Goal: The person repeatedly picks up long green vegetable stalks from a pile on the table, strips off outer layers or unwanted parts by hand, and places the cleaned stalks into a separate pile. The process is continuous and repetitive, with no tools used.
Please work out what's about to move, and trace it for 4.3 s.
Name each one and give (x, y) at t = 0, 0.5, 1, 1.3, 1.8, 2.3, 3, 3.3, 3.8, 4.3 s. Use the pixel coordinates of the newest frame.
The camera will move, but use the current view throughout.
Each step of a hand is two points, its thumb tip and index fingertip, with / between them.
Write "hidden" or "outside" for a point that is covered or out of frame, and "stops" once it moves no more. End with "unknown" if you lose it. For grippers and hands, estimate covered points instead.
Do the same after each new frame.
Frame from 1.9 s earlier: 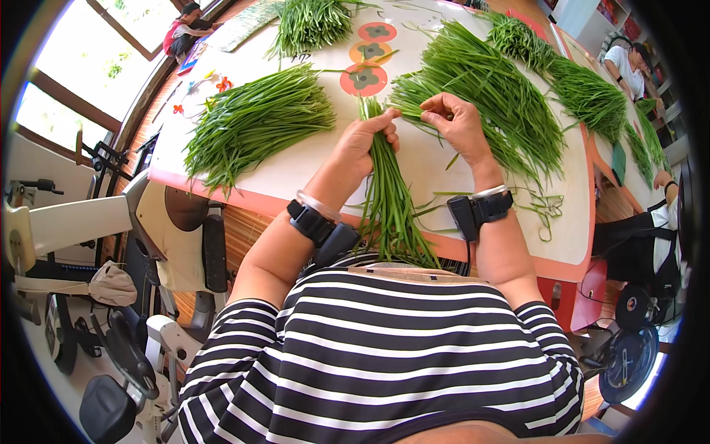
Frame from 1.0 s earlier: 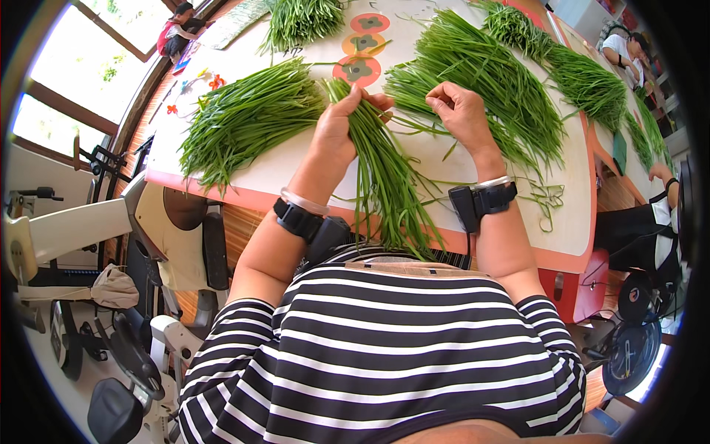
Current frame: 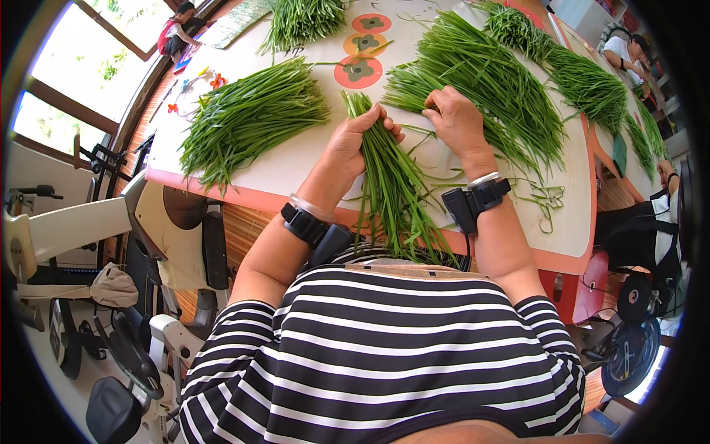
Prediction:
thick bunch of green chives: (387, 172) (388, 173) (390, 173) (389, 173) (394, 169) (359, 180) (382, 171) (372, 173) (394, 171) (386, 171)
left hand: (376, 103)/(386, 109) (375, 102)/(384, 107) (381, 106)/(389, 110) (382, 107)/(389, 108) (385, 98)/(391, 101) (352, 96)/(359, 108) (367, 96)/(376, 102) (360, 96)/(369, 105) (384, 93)/(391, 96) (369, 96)/(376, 104)
right hand: (429, 109)/(434, 107) (415, 117)/(417, 115) (423, 108)/(427, 104) (424, 107)/(428, 103) (416, 113)/(418, 108) (426, 113)/(428, 110) (421, 107)/(428, 108) (426, 107)/(432, 106) (416, 111)/(420, 109) (428, 108)/(434, 106)

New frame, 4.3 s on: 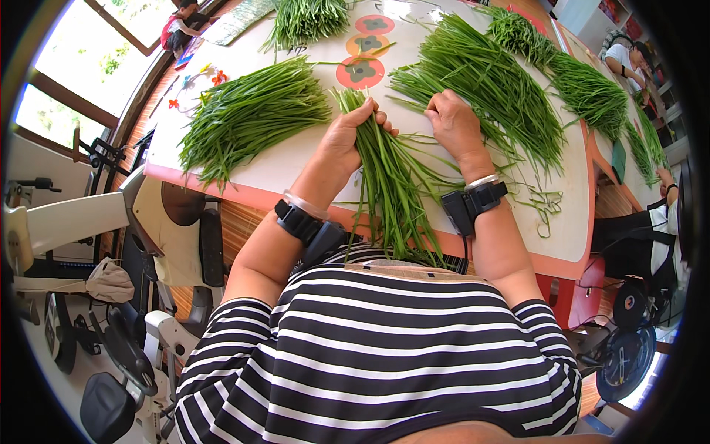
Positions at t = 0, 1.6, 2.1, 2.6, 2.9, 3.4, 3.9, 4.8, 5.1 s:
thick bunch of green chives: (385, 172) (395, 157) (392, 156) (395, 156) (394, 155) (394, 154) (395, 155) (396, 157) (389, 148)
left hand: (370, 97)/(377, 106) (375, 78)/(381, 84) (386, 87)/(389, 91) (391, 84)/(390, 94) (388, 79)/(399, 89) (396, 85)/(400, 86) (397, 88)/(402, 94) (397, 90)/(401, 95) (367, 70)/(372, 82)
right hand: (428, 111)/(434, 109) (435, 102)/(438, 100) (425, 110)/(433, 109) (412, 108)/(417, 106) (412, 106)/(417, 105) (424, 107)/(424, 108) (419, 115)/(421, 108) (413, 119)/(418, 113) (420, 121)/(425, 110)

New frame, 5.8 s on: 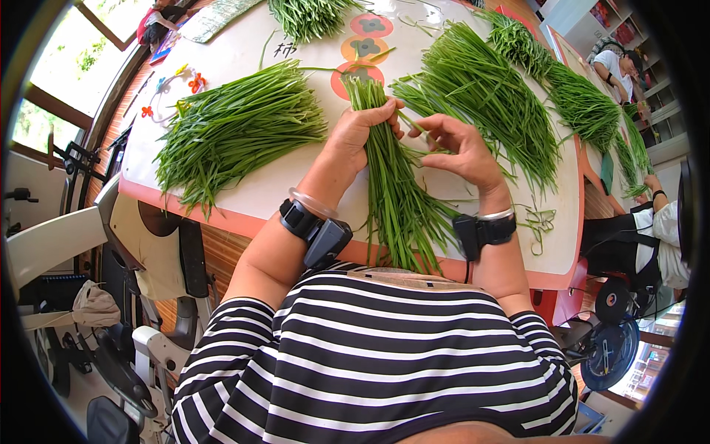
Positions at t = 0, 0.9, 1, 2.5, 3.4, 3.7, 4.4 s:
right hand: (422, 162)/(416, 129) (428, 130)/(432, 129) (427, 131)/(431, 130) (447, 115)/(452, 112) (438, 130)/(443, 114) (442, 130)/(447, 112) (441, 125)/(446, 117)

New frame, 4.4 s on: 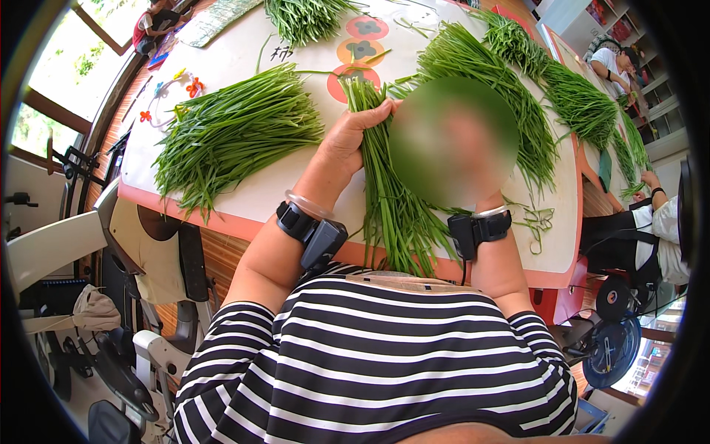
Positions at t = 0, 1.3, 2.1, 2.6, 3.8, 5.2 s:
left hand: (388, 102)/(395, 107) (389, 103)/(399, 108) (384, 99)/(389, 95) (387, 101)/(393, 106) (387, 105)/(390, 115) (391, 109)/(396, 111)

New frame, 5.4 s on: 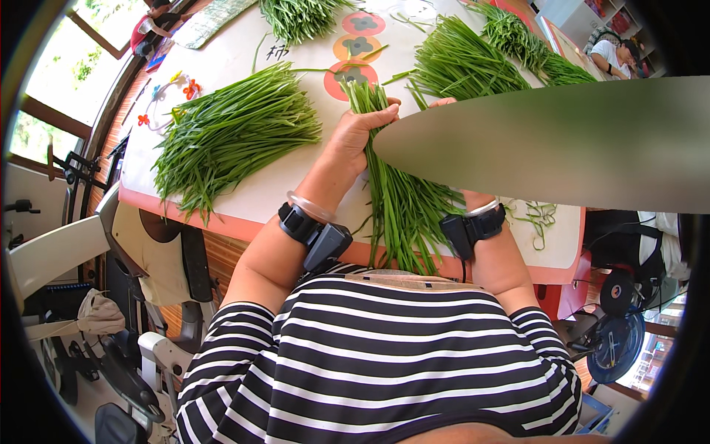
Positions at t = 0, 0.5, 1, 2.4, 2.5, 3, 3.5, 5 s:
thick bunch of green chives: (393, 178) (385, 191) (364, 163) (263, 177) (206, 176) (138, 96) (221, 116) hidden
left hand: (394, 108)/(395, 104) (382, 102)/(396, 103) (340, 56)/(354, 59) (196, 62)/(208, 65) (139, 71)/(150, 72) (214, 48)/(194, 36) (287, 105)/(269, 55) (414, 91)/(416, 95)
right hand: (434, 119)/(427, 109) (417, 130)/(416, 120) (430, 111)/(432, 108) (427, 132)/(426, 145) (420, 138)/(422, 145) (409, 147)/(406, 147) (408, 151)/(406, 151) (467, 94)/(488, 52)

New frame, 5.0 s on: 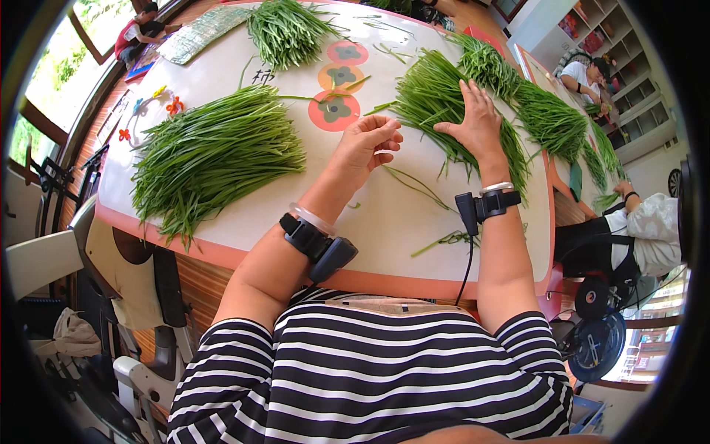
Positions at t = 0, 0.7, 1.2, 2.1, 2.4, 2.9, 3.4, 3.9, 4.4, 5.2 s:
large loose pile of green chives: (457, 111) (453, 119) (452, 120) (453, 129) stops
thin bunch of a few chive stalks: hidden hidden hidden hidden hidden (392, 131) (343, 151) (355, 191) (359, 190) (359, 197)
left hand: (395, 122)/(396, 126) (410, 142)/(406, 146) (421, 155)/(422, 152) (427, 182)/(421, 190) (387, 112)/(382, 123) (368, 118)/(372, 124) (318, 91)/(326, 105) (367, 120)/(370, 130) (386, 133)/(395, 130) (384, 130)/(395, 137)
right hand: (441, 123)/(463, 83) (432, 157)/(429, 132) (439, 123)/(452, 104) (445, 148)/(441, 140) (424, 170)/(422, 162) (410, 143)/(414, 139) (439, 139)/(441, 136) (419, 139)/(421, 134) (407, 143)/(413, 141) (400, 148)/(406, 146)

